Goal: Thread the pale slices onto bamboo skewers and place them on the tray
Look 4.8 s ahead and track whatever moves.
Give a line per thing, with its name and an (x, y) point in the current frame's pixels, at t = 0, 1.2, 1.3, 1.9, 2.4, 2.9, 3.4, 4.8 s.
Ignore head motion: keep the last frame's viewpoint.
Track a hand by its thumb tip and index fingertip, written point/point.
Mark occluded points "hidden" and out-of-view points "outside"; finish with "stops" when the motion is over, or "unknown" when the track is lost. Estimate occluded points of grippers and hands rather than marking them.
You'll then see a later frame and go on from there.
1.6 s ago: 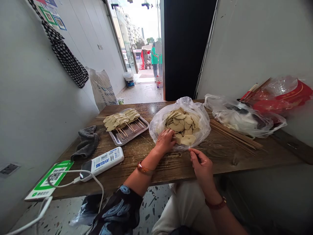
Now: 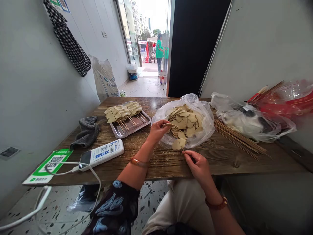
pale slice: (169, 125) (170, 126) (171, 125) (173, 128) (180, 130) (177, 128) (179, 129) (186, 135)
left hand: (172, 126)/(171, 126) (173, 127)/(170, 126) (173, 127)/(171, 127) (175, 128)/(172, 128) (178, 129)/(179, 129) (178, 128)/(178, 129) (180, 131)/(178, 132) (188, 137)/(184, 139)

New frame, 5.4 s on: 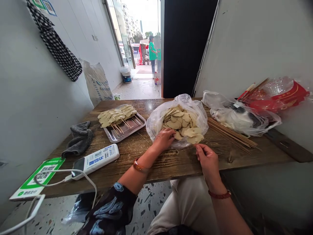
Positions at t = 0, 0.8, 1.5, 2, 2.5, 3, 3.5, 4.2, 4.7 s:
bamboo skewer with pale slices: (195, 138) (187, 142) (185, 147) stops
pale slice: (190, 133) (184, 138) (181, 143) stops
left hand: (174, 138)/(177, 135) (171, 125)/(169, 124) (172, 127)/(170, 126) (171, 126)/(169, 125) (172, 127)/(170, 126) (174, 129)/(172, 128) (171, 127)/(170, 127) (173, 128)/(172, 129) (173, 129)/(171, 129)
right hand: (197, 146)/(194, 147) (192, 152)/(188, 153) (191, 155)/(187, 156) stops

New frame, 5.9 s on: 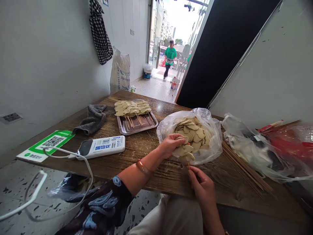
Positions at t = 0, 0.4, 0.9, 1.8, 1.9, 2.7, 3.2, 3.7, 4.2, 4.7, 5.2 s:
bamboo skewer with pale slices: (186, 156) (188, 156) (189, 157) (192, 156) (193, 156) (189, 156) (208, 154) (207, 153) (212, 154) stops
pale slice: (183, 141) (185, 142) (187, 143) (190, 142) (190, 143) (187, 143) (208, 144) (208, 143) (214, 144) stops
left hand: (188, 140)/(187, 141) (189, 142)/(190, 143) (190, 144)/(192, 145) (195, 154)/(195, 152) (195, 155)/(194, 152) (191, 142)/(192, 145) (185, 135)/(186, 136) (181, 146)/(183, 142) (184, 140)/(186, 137) (192, 137)/(191, 135) (191, 136)/(190, 135)
right hand: (190, 170)/(186, 168) (192, 169)/(188, 168) (193, 169)/(188, 169) (197, 167)/(191, 167) (197, 168)/(191, 167) (193, 169)/(188, 168) (206, 170)/(200, 168) (207, 170)/(202, 167) (211, 171)/(205, 167) stops

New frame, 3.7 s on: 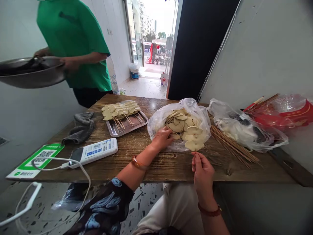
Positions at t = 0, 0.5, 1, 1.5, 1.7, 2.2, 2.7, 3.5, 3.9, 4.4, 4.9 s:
bamboo skewer with pale slices: (195, 140) (199, 139) (199, 139) (198, 139) (198, 140) (196, 140) (195, 140) (180, 145) (177, 147) stops
pale slice: (194, 131) (199, 130) (199, 129) (199, 130) (198, 131) (196, 131) (194, 131) (177, 136) hidden hidden hidden
left hand: (173, 139)/(174, 134) (175, 132)/(176, 129) (181, 128)/(181, 126) (180, 127)/(178, 127) (174, 133)/(175, 128) (170, 139)/(174, 132) (172, 137)/(175, 136) (168, 127)/(167, 126) (164, 125)/(163, 123) (166, 126)/(164, 124) (168, 127)/(165, 127)
right hand: (196, 155)/(192, 153) (199, 155)/(194, 153) (200, 154)/(193, 152) (200, 154)/(193, 152) (199, 154)/(192, 153) (197, 154)/(192, 153) (195, 154)/(191, 153) (186, 158)/(183, 158) (183, 160)/(180, 159) stops

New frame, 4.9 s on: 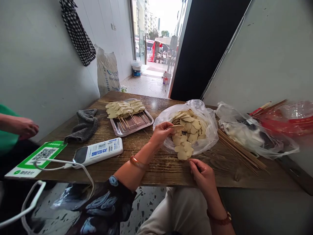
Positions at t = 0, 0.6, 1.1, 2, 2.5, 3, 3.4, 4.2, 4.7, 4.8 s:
pale slice: (178, 129) (176, 128) (177, 130) (178, 131) (179, 132) (181, 133) (184, 131) (177, 129) (178, 131) (179, 131)
left hand: (177, 129)/(173, 128) (175, 128)/(172, 128) (176, 129)/(173, 128) (177, 130)/(175, 129) (178, 132)/(176, 131) (179, 133)/(178, 130) (180, 130)/(183, 131) (178, 130)/(178, 130) stops

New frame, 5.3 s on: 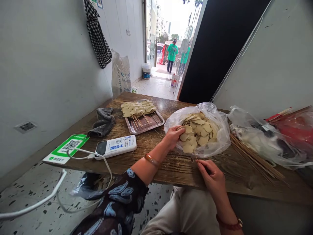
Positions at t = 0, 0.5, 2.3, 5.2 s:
bamboo skewer with pale slices: (189, 142) (190, 140) (152, 104) (147, 109)
pale slice: (186, 130) (185, 129) (147, 98) (144, 104)
left hand: (188, 129)/(187, 131) (180, 121)/(185, 126) (176, 125)/(177, 124) unknown
right hand: (198, 163)/(195, 161) (201, 161)/(196, 159) (165, 117)/(165, 119) (157, 116)/(155, 118)

